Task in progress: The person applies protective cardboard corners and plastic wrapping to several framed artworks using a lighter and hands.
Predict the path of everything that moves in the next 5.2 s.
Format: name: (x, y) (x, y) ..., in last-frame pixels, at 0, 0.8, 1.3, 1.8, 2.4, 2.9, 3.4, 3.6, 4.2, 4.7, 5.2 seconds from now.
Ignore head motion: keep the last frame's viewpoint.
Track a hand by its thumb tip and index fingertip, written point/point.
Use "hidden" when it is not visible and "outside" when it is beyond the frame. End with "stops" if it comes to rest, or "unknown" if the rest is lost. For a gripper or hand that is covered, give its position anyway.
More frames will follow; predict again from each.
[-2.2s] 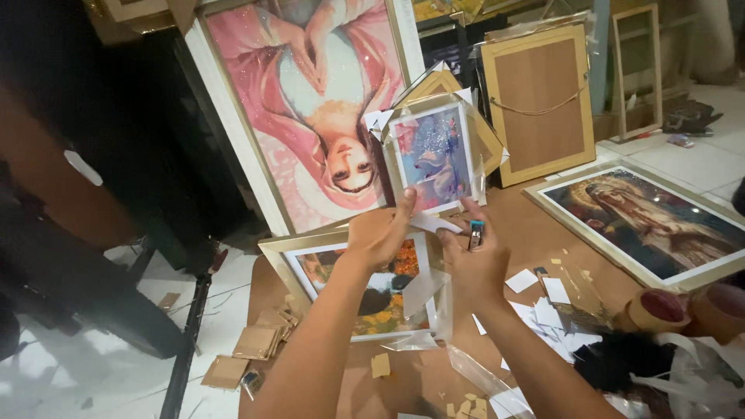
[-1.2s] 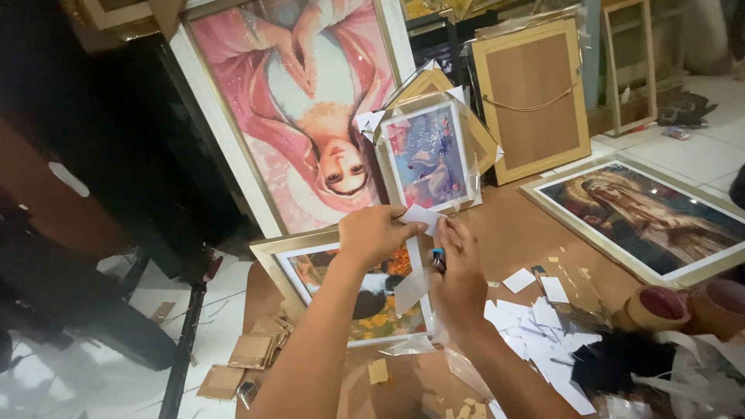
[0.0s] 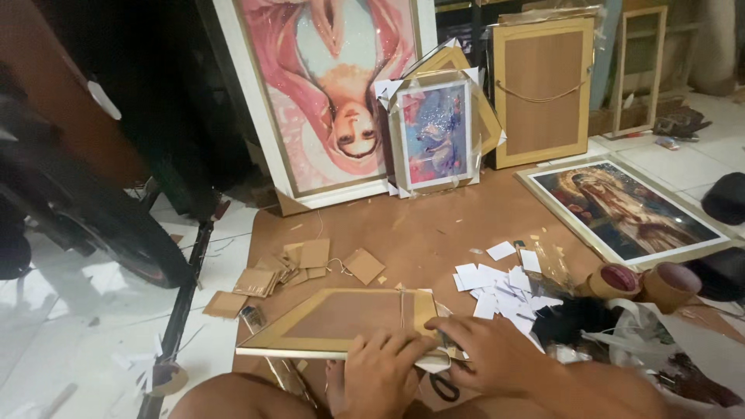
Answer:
framed cat picture: (343, 324) (336, 269) (360, 232) (346, 246) (332, 318) (327, 303) (365, 242) (356, 246) (337, 258) (357, 261) (372, 257)
small metal stapler with blue tip: (448, 341) (467, 249) (467, 179) (449, 209) (428, 341) (422, 314) (506, 233) (509, 245) (519, 279) (487, 267) (483, 264)
white paper corner piece: (433, 362) (432, 256) (432, 189) (428, 213) (428, 355) (426, 324) (429, 214) (426, 220) hidden hidden hidden
white paper corner piece: hidden hidden hidden hidden hidden hidden hidden hidden (487, 273) (484, 223) (478, 222)
left hand: (410, 365)/(433, 343) (422, 270)/(420, 263) (422, 187)/(418, 184) (417, 207)/(421, 202) (425, 363)/(414, 345) (424, 328)/(410, 315) (356, 212)/(319, 193) (304, 217)/(306, 236) (403, 228)/(373, 218) (429, 242)/(435, 223) (424, 261)/(436, 255)
right hand: (453, 366)/(433, 327) (445, 268)/(442, 246) (445, 200)/(443, 174) (437, 217)/(441, 218) (422, 364)/(412, 334) (419, 328)/(416, 312) (495, 237)/(503, 241) (484, 310)/(487, 286) (502, 273)/(500, 278) (496, 233)/(504, 238) (485, 234)/(491, 241)

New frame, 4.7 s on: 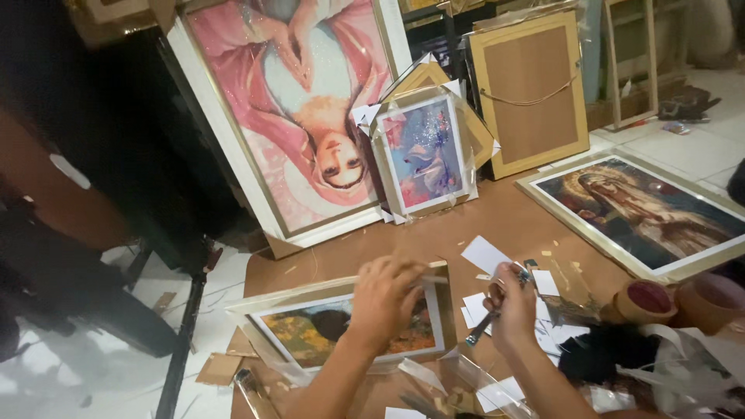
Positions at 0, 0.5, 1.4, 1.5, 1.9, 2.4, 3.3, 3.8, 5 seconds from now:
framed cat picture: (343, 324) (357, 322) (362, 315) (362, 317) (362, 319) (359, 313) (348, 394) outside (352, 334)
small metal stapler with blue tip: (495, 308) (490, 306) (476, 288) (476, 288) (472, 289) (450, 292) (493, 321) (499, 417) (465, 269)
white paper corner piece: (485, 256) (477, 257) (442, 268) (441, 268) (439, 266) (438, 253) (470, 357) outside (447, 290)
left hand: (423, 290)/(427, 268) (419, 318)/(432, 309) (442, 282)/(429, 270) (443, 283)/(422, 270) (443, 274)/(433, 263) (442, 259)/(417, 259) (461, 370)/(464, 348) outside/(481, 415) (441, 291)/(434, 288)
right hand: (500, 267)/(509, 272) (488, 270)/(496, 278) (456, 276)/(459, 283) (454, 275)/(461, 279) (452, 277)/(460, 280) (447, 293)/(455, 257) (491, 334)/(499, 333) outside/(483, 398) (450, 282)/(458, 287)

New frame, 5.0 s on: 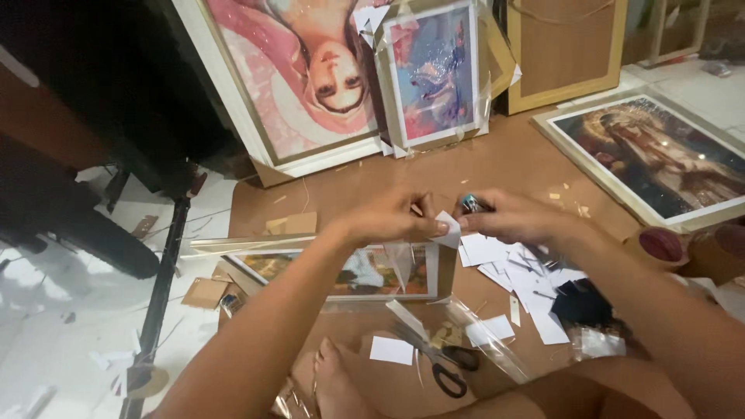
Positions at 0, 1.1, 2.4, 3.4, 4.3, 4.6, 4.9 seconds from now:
framed cat picture: (338, 270) (330, 347) (339, 263) (356, 228) (353, 236) stops
small metal stapler with blue tip: (471, 206) (471, 354) (521, 254) (485, 193) (478, 181) (477, 152) (463, 179)
white paper corner piece: (448, 229) (470, 370) (444, 221) (216, 197) stops
white paper corner piece: hidden hidden hidden hidden (429, 174) (422, 146) (417, 177)
left hand: (441, 229)/(433, 226) (457, 374)/(456, 362) (249, 247)/(236, 238) (391, 190)/(385, 185) (397, 176)/(412, 134) (402, 169)/(413, 132) (405, 168)/(416, 136)
right hand: (453, 220)/(460, 227) (465, 382)/(447, 342) (516, 264)/(518, 255) (460, 182)/(462, 174) (441, 190)/(443, 157) (440, 156)/(457, 139) (423, 183)/(439, 164)

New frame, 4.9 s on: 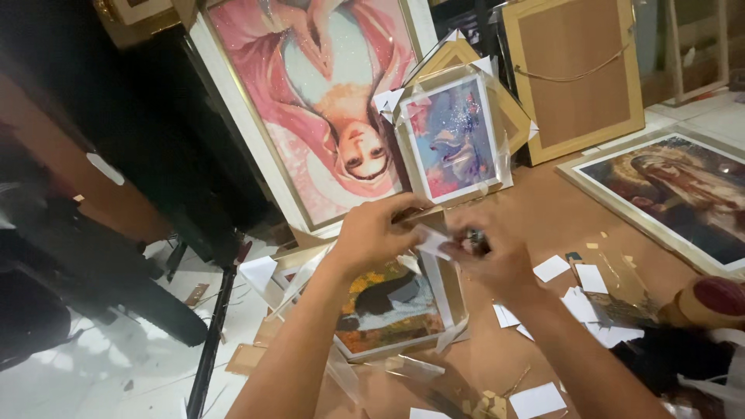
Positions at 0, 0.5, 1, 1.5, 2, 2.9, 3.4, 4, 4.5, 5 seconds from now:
framed cat picture: (382, 300) (378, 294) (375, 297) (384, 295) (394, 286) (393, 293) (351, 377) outside outside (355, 360)
small metal stapler with blue tip: (477, 241) (478, 226) (479, 210) (480, 211) (483, 219) (464, 233) (527, 291) (508, 410) outside (517, 280)
white paper corner piece: (257, 271) (262, 261) (257, 260) (265, 258) (275, 250) (270, 258) (246, 386) outside outside (238, 368)
white paper corner piece: (434, 242) (428, 229) (421, 214) (432, 205) (438, 202) (433, 202) (477, 322) outside outside (468, 310)
left hand: (420, 235)/(429, 206) (409, 191)/(428, 200) (409, 169)/(426, 195) (429, 218)/(426, 201) (433, 206)/(421, 204) (437, 212)/(422, 206) (465, 338)/(480, 313) outside outside (460, 317)/(450, 319)
right hand: (440, 247)/(453, 228) (450, 270)/(449, 279) (445, 223)/(465, 177) (442, 212)/(468, 169) (442, 214)/(464, 187) (444, 223)/(448, 197) (522, 309)/(517, 286) outside/(487, 396) outside/(496, 411) (494, 298)/(482, 291)

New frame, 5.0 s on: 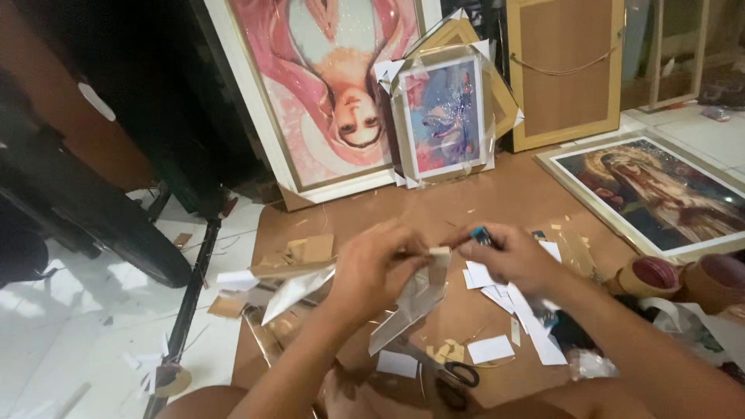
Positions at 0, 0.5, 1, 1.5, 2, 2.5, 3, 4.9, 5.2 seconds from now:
framed cat picture: (338, 285) (353, 262) (342, 340) (333, 350) (335, 341) (358, 236) (401, 252) stops
small metal stapler with blue tip: (482, 237) (457, 224) (460, 302) (441, 365) (472, 311) (448, 274) (468, 290) (404, 312) (409, 328)
white paper corner piece: (236, 280) (243, 245) (216, 371) (199, 394) (214, 366) (271, 175) (348, 197) (355, 200) (355, 200)
white paper corner piece: (438, 251) (425, 215) (445, 350) (440, 385) (441, 354) (414, 153) (427, 179) (438, 194) (438, 194)
left hand: (430, 258)/(422, 258) (418, 212)/(414, 205) (443, 357)/(428, 337) (445, 398)/(411, 377) (424, 362)/(425, 344) (268, 215)/(268, 207) (347, 297)/(348, 284) (397, 303)/(382, 327) (386, 294)/(410, 300)
right hand: (461, 251)/(451, 246) (427, 226)/(431, 208) (445, 356)/(437, 298) (442, 378)/(422, 355) (458, 330)/(440, 306) (432, 269)/(436, 263) (446, 256)/(452, 273) (411, 336)/(406, 331) (413, 349)/(410, 340)

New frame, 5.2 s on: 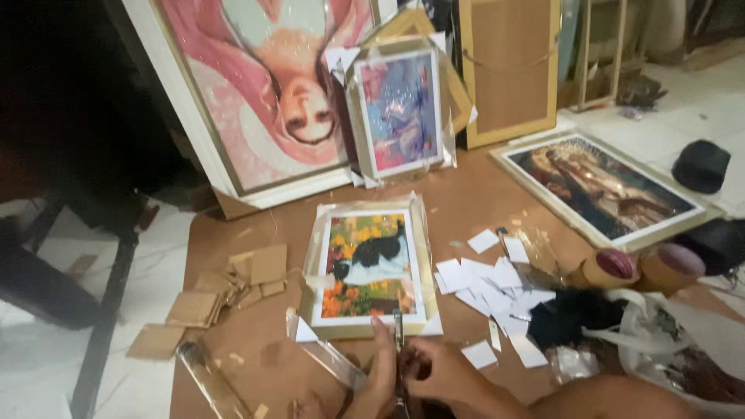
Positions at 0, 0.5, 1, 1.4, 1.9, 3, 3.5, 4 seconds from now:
small metal stapler with blue tip: (399, 355) (411, 353) (484, 350) (694, 346) (669, 318) (671, 316) (674, 317) (671, 323)
white plastic bag of hardware: (663, 343) (663, 343) (663, 343) (663, 343) outside (742, 363) outside outside
left hand: (371, 319)/(392, 320) (395, 321)/(419, 349) (475, 296)/(488, 307) (715, 321)/(707, 349) (690, 309)/(656, 308) (679, 309)/(656, 309) (681, 312)/(658, 312) (679, 317)/(658, 321)
right hand: (409, 382)/(405, 371) (418, 340)/(412, 343) (543, 301)/(539, 292) outside outside/(733, 323) (735, 412)/outside (733, 413)/(720, 406) (691, 385)/(703, 391)

